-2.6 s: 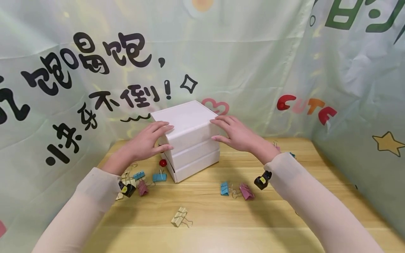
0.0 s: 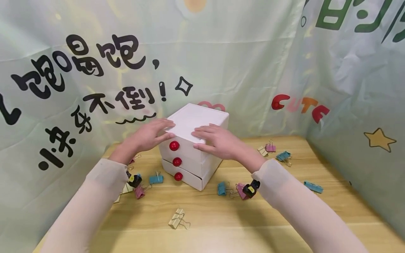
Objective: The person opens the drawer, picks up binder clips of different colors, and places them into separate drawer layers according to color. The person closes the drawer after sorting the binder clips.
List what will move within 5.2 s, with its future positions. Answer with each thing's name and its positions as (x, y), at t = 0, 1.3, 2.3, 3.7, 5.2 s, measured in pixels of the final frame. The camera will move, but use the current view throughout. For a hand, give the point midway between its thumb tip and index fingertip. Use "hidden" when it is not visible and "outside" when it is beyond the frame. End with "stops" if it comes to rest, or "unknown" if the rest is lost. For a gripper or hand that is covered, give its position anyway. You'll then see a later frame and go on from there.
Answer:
white three-drawer box with red knobs: (195, 145) (213, 146) (221, 144) stops
white top drawer with red knob: (178, 145) (212, 147) (223, 145) (222, 146) (222, 157)
left hand: (177, 130) (206, 132) (217, 133) (228, 149) (231, 164)
right hand: (197, 140) (233, 135) (238, 129) (238, 130) (237, 132)

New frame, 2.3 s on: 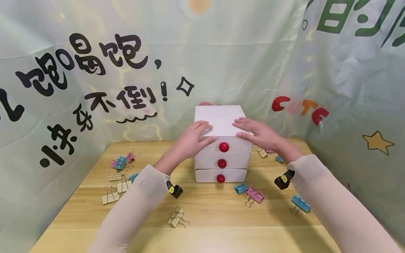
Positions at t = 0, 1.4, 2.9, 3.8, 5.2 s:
white top drawer with red knob: (223, 145) (222, 147) (223, 158) (223, 162) (223, 162)
left hand: (218, 133) (229, 150) (231, 165) (221, 186) (185, 213)

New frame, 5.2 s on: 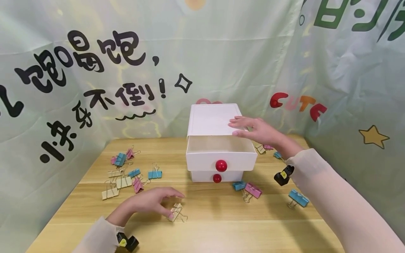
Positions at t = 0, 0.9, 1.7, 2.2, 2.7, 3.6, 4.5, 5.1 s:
pale yellow binder clip: (176, 212) (172, 207) (166, 183) (165, 170) (171, 150) (198, 140) (219, 151) hidden
left hand: (183, 208) (178, 208) (171, 185) (169, 170) (175, 151) (202, 140) (212, 145) (185, 144)

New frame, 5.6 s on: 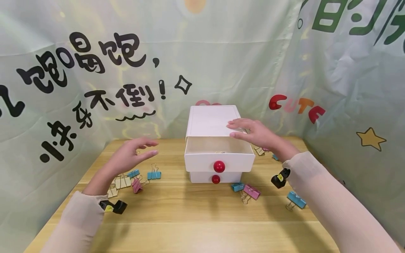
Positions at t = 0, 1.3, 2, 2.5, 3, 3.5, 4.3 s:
pale yellow binder clip: (123, 183) (123, 183) (128, 181) (128, 179) (128, 173) (135, 162) (161, 145)
left hand: (159, 149) (128, 177) (129, 184) (130, 181) (134, 172) (141, 161) (167, 146)

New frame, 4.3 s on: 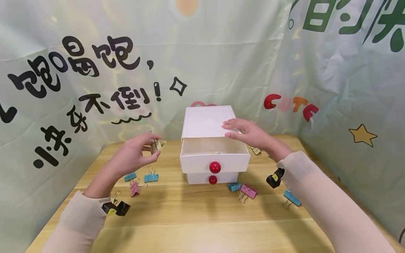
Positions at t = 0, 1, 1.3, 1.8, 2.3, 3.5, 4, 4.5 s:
pale yellow binder clip: (156, 146) (195, 145) (200, 146) (202, 153) stops
left hand: (162, 147) (201, 146) (205, 148) (198, 147) (168, 153) (118, 184) (114, 195) (116, 199)

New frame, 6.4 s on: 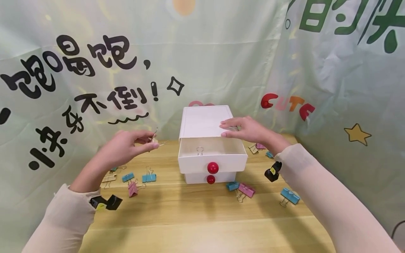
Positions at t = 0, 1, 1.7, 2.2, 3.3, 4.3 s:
pale yellow binder clip: (154, 141) (197, 138) (212, 144) (218, 150) stops
left hand: (160, 141) (206, 143) (221, 150) (218, 148) (170, 153) (139, 162)

